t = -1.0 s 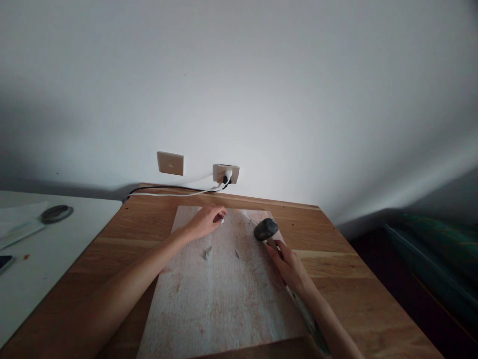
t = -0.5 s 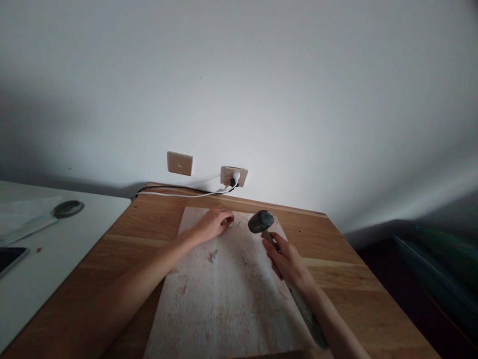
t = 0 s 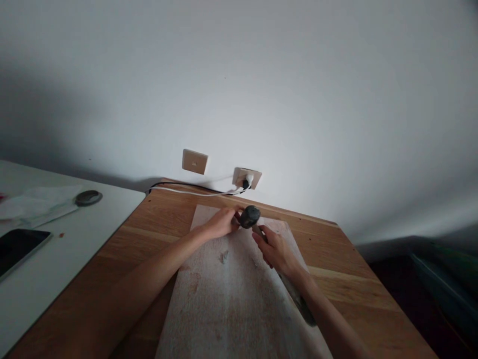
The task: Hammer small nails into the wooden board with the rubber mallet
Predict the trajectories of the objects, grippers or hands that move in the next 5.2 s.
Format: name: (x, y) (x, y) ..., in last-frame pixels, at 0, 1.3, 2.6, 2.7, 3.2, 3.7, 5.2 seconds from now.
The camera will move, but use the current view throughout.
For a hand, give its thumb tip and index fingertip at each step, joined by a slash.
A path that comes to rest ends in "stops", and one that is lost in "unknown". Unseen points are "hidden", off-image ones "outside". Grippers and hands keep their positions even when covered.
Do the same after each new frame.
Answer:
rubber mallet with black head: (265, 240) (284, 257) (280, 254) (274, 247) (262, 236) (256, 238) (267, 256)
small nail: hidden (252, 250) (233, 221) (233, 221) (233, 222) hidden hidden
left hand: (235, 225)/(248, 213) (249, 247)/(258, 254) (230, 224)/(235, 224) (229, 224)/(237, 219) (229, 225)/(240, 215) (227, 224)/(240, 215) (222, 255)/(227, 260)
right hand: (254, 233)/(252, 237) (273, 252)/(269, 255) (269, 247)/(266, 251) (263, 240)/(259, 243) (251, 228)/(249, 233) (246, 233)/(244, 237) (258, 251)/(255, 256)

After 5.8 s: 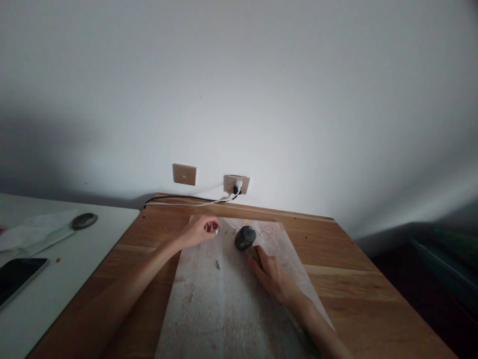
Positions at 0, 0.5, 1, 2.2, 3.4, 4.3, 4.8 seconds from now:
rubber mallet with black head: (259, 262) (260, 263) (260, 262) (242, 247) (255, 266) stops
small nail: (217, 264) (217, 264) (217, 264) (217, 264) (217, 264) (210, 229) (209, 230)
left hand: (212, 234)/(218, 232) (214, 230)/(219, 230) (213, 232)/(221, 232) (213, 232)/(223, 222) (214, 251)/(221, 247) (209, 227)/(212, 229) (207, 229)/(207, 231)
right hand: (249, 256)/(247, 259) (255, 269)/(248, 258) (255, 268)/(253, 257) (236, 249)/(234, 249) (253, 269)/(249, 266) (255, 273)/(253, 265) (256, 273)/(255, 264)

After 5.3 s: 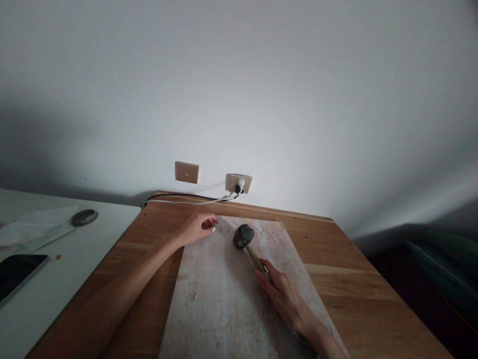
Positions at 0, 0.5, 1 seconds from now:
rubber mallet with black head: (258, 264) (246, 250) (236, 245)
left hand: (212, 229)/(216, 228) (208, 229)/(216, 224) (208, 231)/(217, 217)
right hand: (258, 270)/(252, 267) (239, 252)/(238, 255) (228, 245)/(228, 251)

